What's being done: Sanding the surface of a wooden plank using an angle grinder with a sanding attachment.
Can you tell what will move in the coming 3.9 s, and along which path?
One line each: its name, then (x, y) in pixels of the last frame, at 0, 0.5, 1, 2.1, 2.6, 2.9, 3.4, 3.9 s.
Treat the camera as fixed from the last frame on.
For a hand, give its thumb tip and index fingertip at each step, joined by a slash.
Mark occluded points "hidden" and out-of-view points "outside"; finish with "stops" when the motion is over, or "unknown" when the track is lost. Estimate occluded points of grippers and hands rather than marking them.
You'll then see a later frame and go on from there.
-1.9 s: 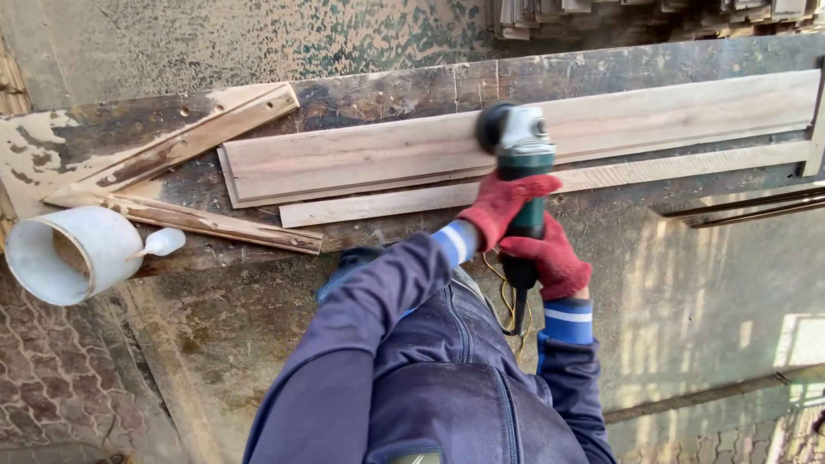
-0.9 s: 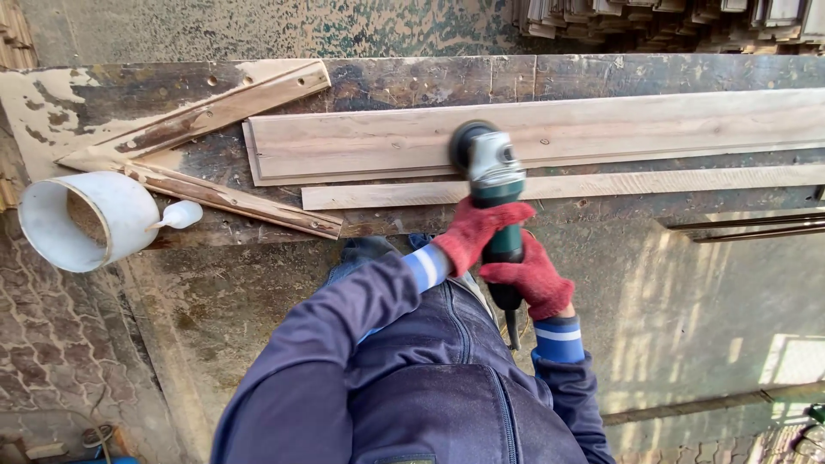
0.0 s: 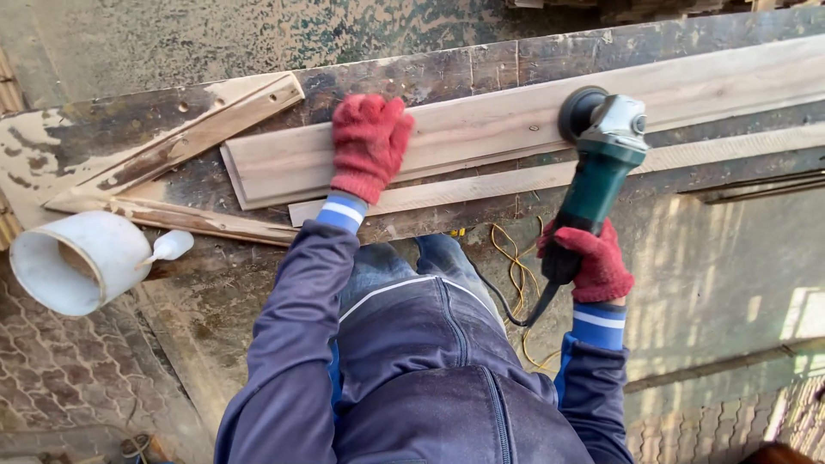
green and silver angle grinder: (598, 170) (496, 195) (533, 186) (643, 144) (504, 168) (461, 192) (646, 154) (510, 190)
wide pale wooden plank: (534, 122) (506, 103) (461, 111) (544, 104) (564, 96) (567, 104) (547, 116) (557, 122)
left hand: (412, 115)/(399, 101) (380, 119)/(392, 93) (374, 118)/(389, 93) (384, 108)/(389, 83) (381, 105)/(393, 79) (383, 106)/(396, 83) (381, 109)/(392, 88) (394, 108)/(398, 88)
right hand: (557, 239)/(564, 220) (458, 274)/(479, 237) (484, 258)/(501, 231) (581, 204)/(592, 191) (471, 248)/(489, 208) (449, 266)/(465, 226) (585, 215)/(600, 199) (481, 269)/(499, 234)

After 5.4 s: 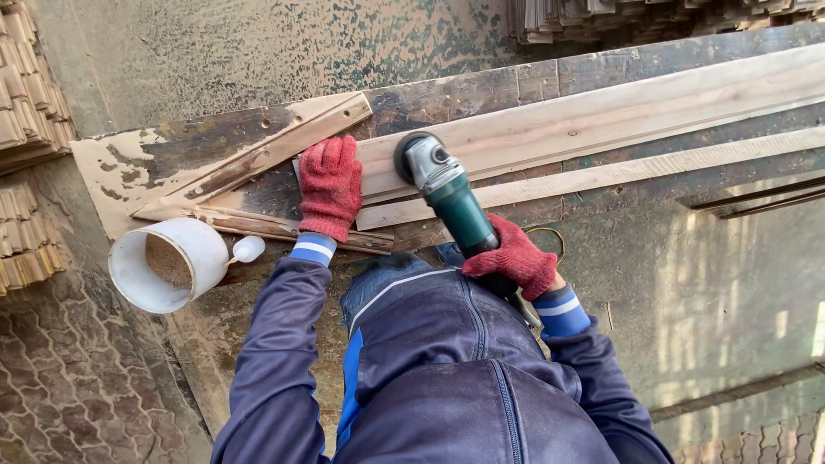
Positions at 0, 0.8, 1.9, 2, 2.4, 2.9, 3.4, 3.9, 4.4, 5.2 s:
green and silver angle grinder: (454, 204) (517, 205) (562, 161) (522, 170) (448, 185) (399, 189) (565, 180) (466, 201) (401, 217) (377, 213)
wide pale wooden plank: (572, 124) (574, 123) (599, 113) (574, 122) (529, 135) stops
left hand: (361, 161)/(353, 135) (362, 158)/(355, 133) (365, 164)/(360, 137) (361, 164)/(356, 138) (464, 226)/(452, 194) (436, 187)/(422, 182) (600, 197)/(578, 178) (496, 205)/(479, 191) (434, 219)/(426, 207) (417, 204)/(400, 196)
right hand: (458, 274)/(463, 231) (497, 279)/(510, 241) (538, 239)/(550, 208) (511, 252)/(519, 214) (462, 260)/(464, 220) (430, 268)/(421, 222) (551, 268)/(551, 225) (495, 280)/(486, 238) (444, 281)/(430, 240) (417, 284)/(403, 236)

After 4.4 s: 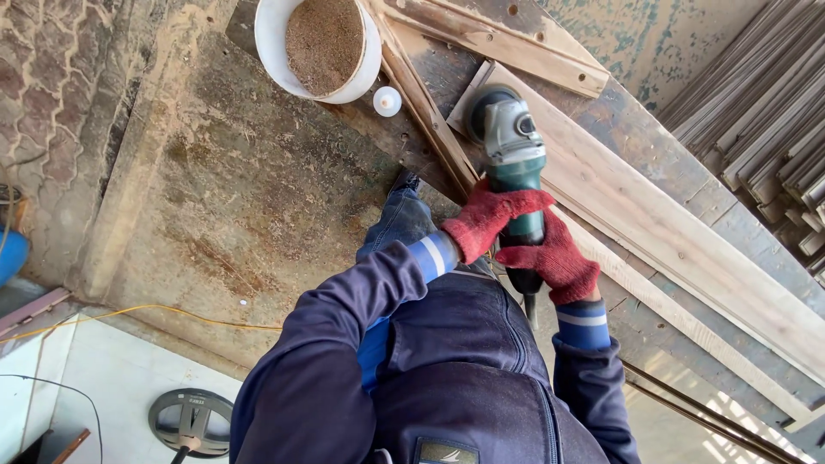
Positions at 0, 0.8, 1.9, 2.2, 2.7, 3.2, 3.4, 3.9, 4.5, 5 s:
green and silver angle grinder: (516, 178) (495, 155) (514, 147) (528, 150) (538, 145) (620, 250) (565, 229) (609, 260) (564, 225) (574, 221)
left hand: (558, 205)/(543, 189) (542, 180)/(515, 161) (542, 171)/(527, 159) (552, 177)/(534, 167) (562, 169)/(543, 160) (634, 276)/(618, 255) (592, 256)/(579, 243) (628, 291)/(613, 270) (599, 262)/(586, 248) (593, 249)/(585, 233)
right hand: (495, 261)/(509, 218) (477, 244)/(494, 195) (483, 222)/(503, 187) (488, 223)/(510, 192) (501, 217)/(523, 190) (550, 287)/(573, 274) (512, 282)/(538, 258) (547, 301)/(570, 287) (518, 284)/(542, 250) (544, 274)/(565, 245)

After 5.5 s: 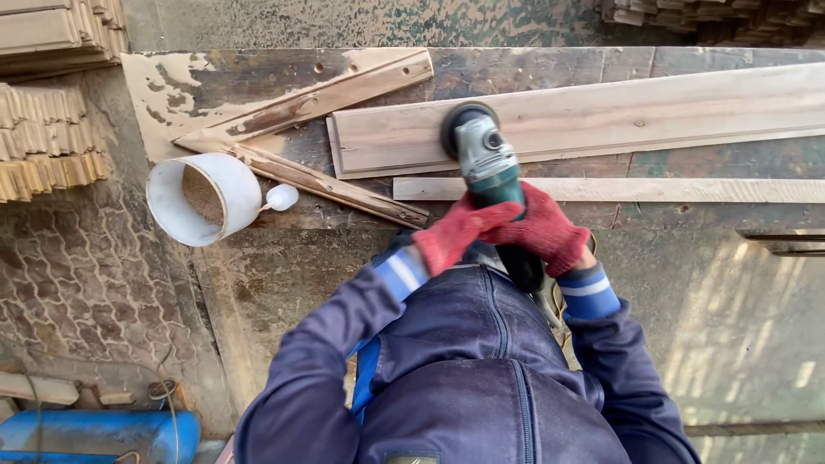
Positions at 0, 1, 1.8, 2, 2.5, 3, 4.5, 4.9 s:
green and silver angle grinder: (495, 188) (707, 183) (640, 192) (586, 189) (609, 190) (670, 192) (511, 206) (582, 169)
wide pale wooden plank: (637, 116) (656, 142) (687, 124) (663, 121) (669, 123) (710, 116) (671, 119) (663, 109)
left hand: (517, 209)/(511, 186) (570, 113)/(560, 94) (486, 110)/(488, 84) (487, 109)/(489, 82) (486, 112)/(489, 88) (499, 111)/(500, 85) (426, 114)/(434, 84) (412, 112)/(421, 84)
right hand: (474, 238)/(488, 203) (650, 210)/(678, 188) (591, 226)/(618, 197) (547, 229)/(573, 194) (569, 230)/(591, 199) (620, 232)/(642, 202) (495, 256)/(511, 210) (540, 215)/(561, 178)

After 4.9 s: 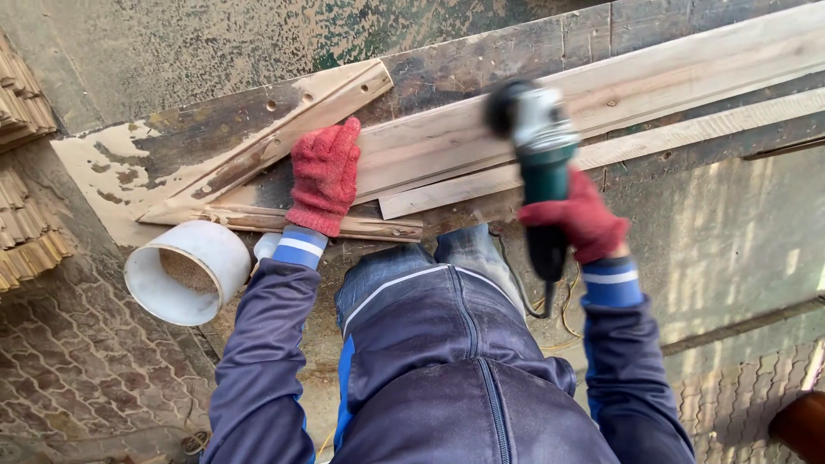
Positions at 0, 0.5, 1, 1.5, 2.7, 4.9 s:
green and silver angle grinder: (544, 168) (602, 140) (632, 135) (779, 111) (746, 201) outside
wide pale wooden plank: (608, 94) (670, 59) (736, 59) (703, 70) outside outside
left hand: (361, 152)/(361, 122) (373, 150)/(366, 114) (395, 151)/(381, 110) (377, 157)/(369, 117) (697, 202)/(704, 186) (808, 117)/(814, 96)
right hand: (515, 224)/(526, 179) (572, 187)/(583, 155) (605, 186)/(611, 139) (741, 152)/(751, 117) (767, 246)/(771, 190) outside

